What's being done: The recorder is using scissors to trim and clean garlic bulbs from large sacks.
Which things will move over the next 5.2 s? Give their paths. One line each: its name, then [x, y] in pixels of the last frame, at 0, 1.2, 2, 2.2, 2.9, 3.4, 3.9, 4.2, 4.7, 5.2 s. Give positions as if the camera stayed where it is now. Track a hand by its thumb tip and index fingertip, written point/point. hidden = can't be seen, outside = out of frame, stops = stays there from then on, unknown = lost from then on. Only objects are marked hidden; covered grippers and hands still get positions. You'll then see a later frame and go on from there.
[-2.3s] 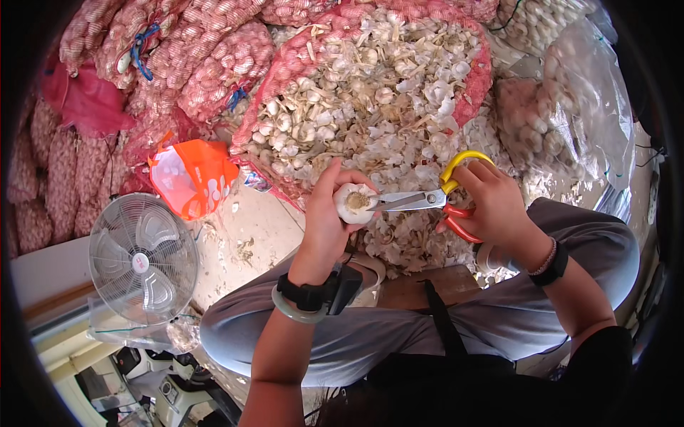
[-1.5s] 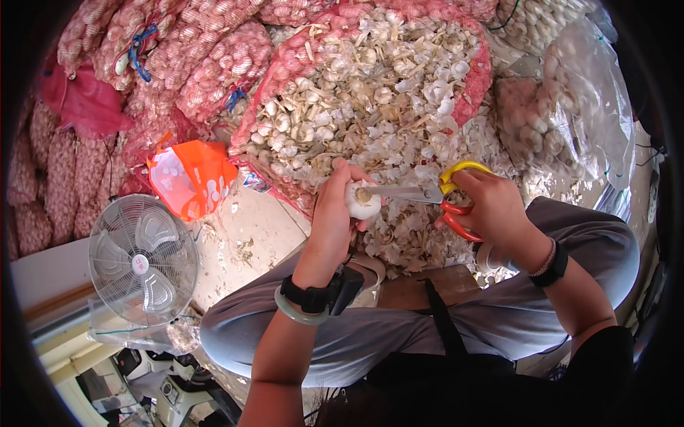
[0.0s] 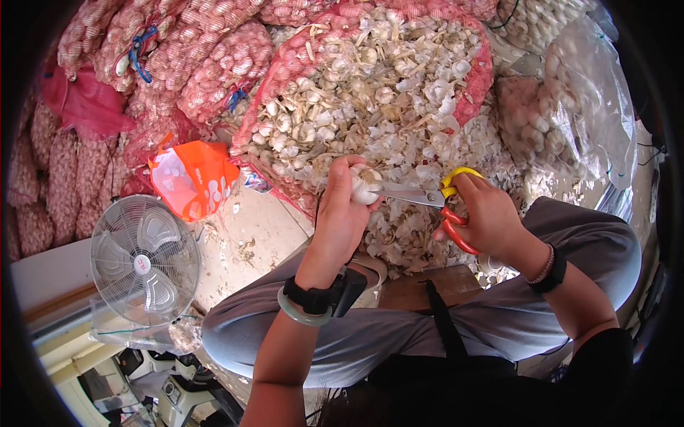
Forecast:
scissors with yellow and orange handles: [439, 199] [452, 189] [448, 189] [447, 190] [448, 194] [450, 187] [463, 150] [581, 78] [625, 69] hidden
white garlic bulb: [366, 186] [378, 178] [372, 176] [376, 177] [393, 188] [396, 187] [452, 190] [553, 114] hidden hidden
left hand: [334, 164]/[362, 159] [396, 193]/[383, 160] [391, 194]/[360, 143] [392, 196]/[361, 149] [406, 207]/[374, 177] [410, 205]/[374, 177] [462, 217]/[445, 181] [498, 179]/[473, 124] [457, 179]/[454, 156] [443, 122]/[437, 108]
right hand: [435, 229]/[453, 187] [437, 219]/[461, 191] [441, 221]/[461, 176] [444, 215]/[461, 175] [444, 220]/[467, 180] [444, 216]/[470, 187] [444, 199]/[459, 174] [554, 102]/[562, 96] [618, 68]/[627, 84] unknown

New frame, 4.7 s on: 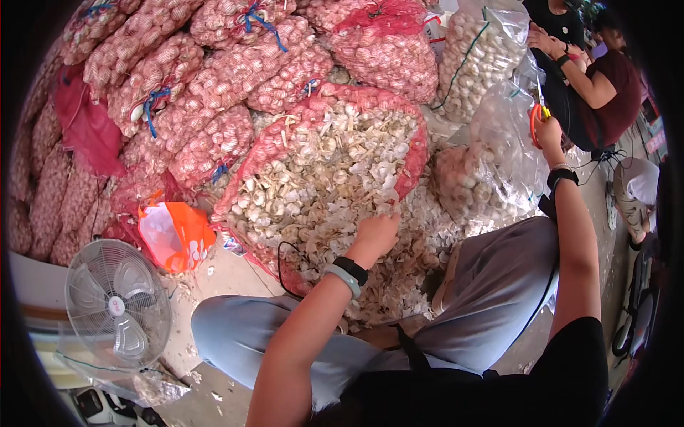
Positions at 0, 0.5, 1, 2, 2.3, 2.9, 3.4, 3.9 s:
scissors with yellow and orange handles: [539, 107] [541, 98] [488, 146] [451, 151] [439, 149] [445, 150] [447, 140] [488, 122]
garlic bulb with purplish skin: hidden hidden hidden [382, 147] [414, 168] [432, 182] [424, 188] [390, 186]
left hand: [395, 237]/[391, 220] [382, 195]/[377, 185] [363, 135]/[356, 124] [379, 159]/[365, 126] [414, 184]/[410, 137] [432, 196]/[437, 151] [434, 186]/[430, 174] [394, 178]/[392, 171]
right hand: [531, 109]/[542, 120] [527, 100]/[529, 112] [477, 159]/[492, 143] [443, 171]/[464, 153] [419, 178]/[444, 158] [431, 161]/[440, 164] [436, 172]/[443, 162] [456, 140]/[466, 135]

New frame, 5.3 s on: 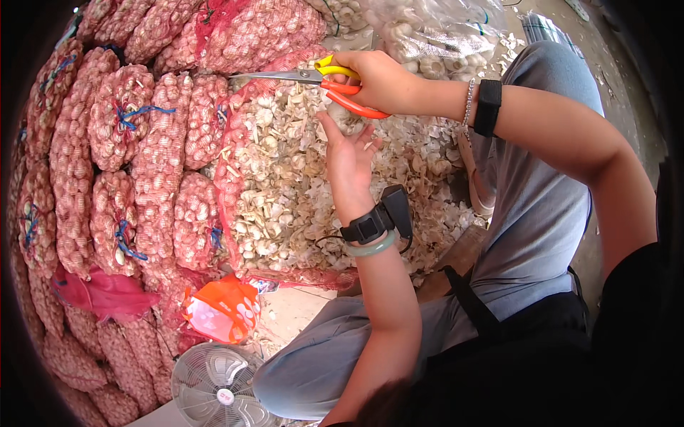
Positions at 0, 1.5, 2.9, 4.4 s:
scissors with yellow and orange handles: [318, 77] [336, 72] [343, 100] [340, 105]
garlic bulb with purplish skin: [347, 116] [350, 108] [285, 138] [288, 144]
left hand: [318, 112]/[344, 113] [332, 104]/[351, 100] [256, 151]/[298, 118] [258, 158]/[293, 126]
right hand: [333, 87]/[334, 71] [341, 88]/[353, 77] [359, 107]/[351, 77] [356, 111]/[343, 82]

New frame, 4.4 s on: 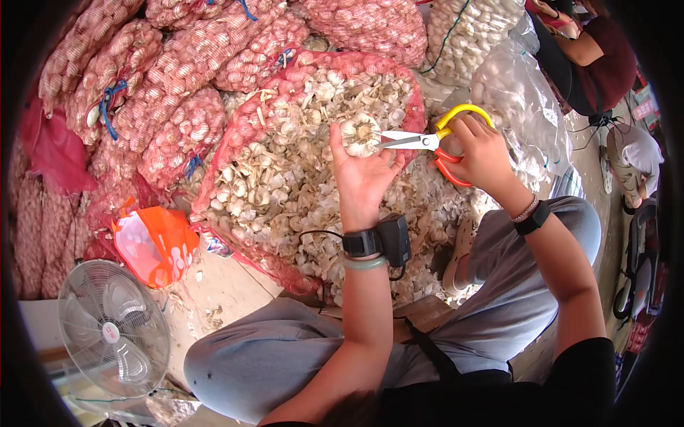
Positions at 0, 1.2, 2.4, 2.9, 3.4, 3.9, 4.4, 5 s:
scissors with yellow and orange handles: [433, 142] [425, 142] [419, 141] [418, 148] [417, 147] [422, 140] stops
garlic bulb with purplish skin: [360, 136] [355, 126] [353, 132] [353, 131] [350, 130] [362, 130] [353, 129] [334, 130]
left hand: [327, 127]/[373, 123] [319, 127]/[357, 117] [320, 123]/[352, 111] [321, 127]/[347, 111] [319, 130]/[346, 114] [328, 129]/[355, 114] [319, 132]/[351, 113] [313, 134]/[327, 119]
right hand: [440, 156]/[451, 128] [421, 163]/[431, 139] [416, 168]/[434, 131] [419, 166]/[432, 146] [413, 170]/[431, 137] [423, 156]/[437, 137] [419, 160]/[437, 130] [421, 159]/[437, 147]

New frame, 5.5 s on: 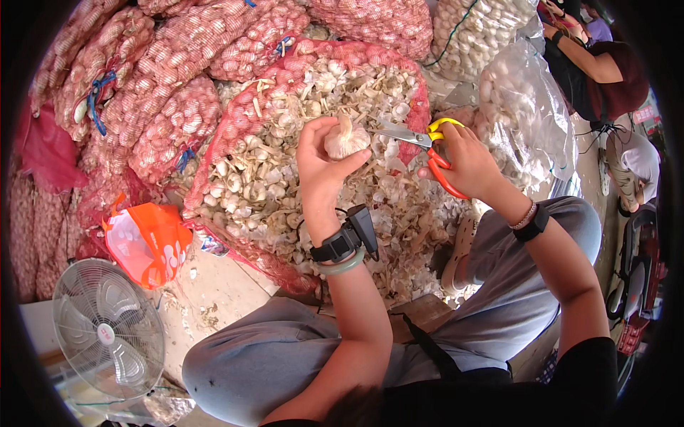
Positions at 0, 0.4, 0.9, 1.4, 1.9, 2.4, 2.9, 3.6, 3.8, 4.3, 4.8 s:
garlic bulb with purplish skin: [347, 143] [359, 146] [361, 143] [368, 142] [368, 142] [368, 141] [372, 139] [373, 140] [368, 139] [355, 130] [362, 132]
left hand: [366, 151]/[338, 120] [382, 157]/[355, 124] [383, 155]/[357, 124] [390, 152]/[362, 122] [392, 154]/[366, 122] [392, 150]/[365, 122] [394, 150]/[368, 119] [395, 152]/[368, 122] [392, 151]/[362, 124] [374, 143]/[342, 114] [382, 147]/[352, 111]
right hand: [423, 173]/[439, 131] [418, 176]/[436, 136] [420, 171]/[442, 149] [415, 177]/[437, 146] [418, 177]/[443, 155] [419, 178]/[443, 143] [420, 178]/[442, 136] [417, 177]/[443, 157] [420, 172]/[446, 154] [422, 173]/[448, 134] [424, 171]/[450, 136]

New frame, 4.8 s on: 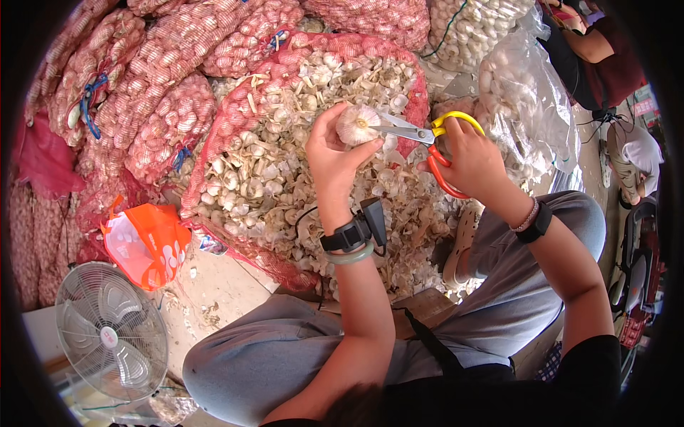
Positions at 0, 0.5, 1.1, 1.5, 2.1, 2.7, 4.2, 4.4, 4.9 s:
scissors with yellow and orange handles: [430, 136] [431, 137] [441, 128] [448, 130] [457, 116] [463, 106] [446, 127] [444, 129] [460, 102]
garlic bulb with purplish skin: [358, 126] [359, 129] [379, 146] [410, 161] [427, 179] [423, 160] [429, 178] [434, 182] [432, 160]
left hand: [379, 141]/[347, 104] [378, 144]/[349, 107] [386, 171]/[372, 123] [407, 181]/[405, 138] [423, 188]/[420, 150] [396, 136]/[402, 129] [432, 174]/[406, 142] [439, 180]/[421, 148] [430, 170]/[424, 147]
right hand: [424, 165]/[450, 127] [426, 162]/[450, 134] [435, 147]/[460, 147] [435, 160]/[446, 131] [454, 133]/[459, 128] [447, 147]/[455, 125] [450, 145]/[450, 132] [450, 145]/[452, 134] [462, 114]/[466, 115]

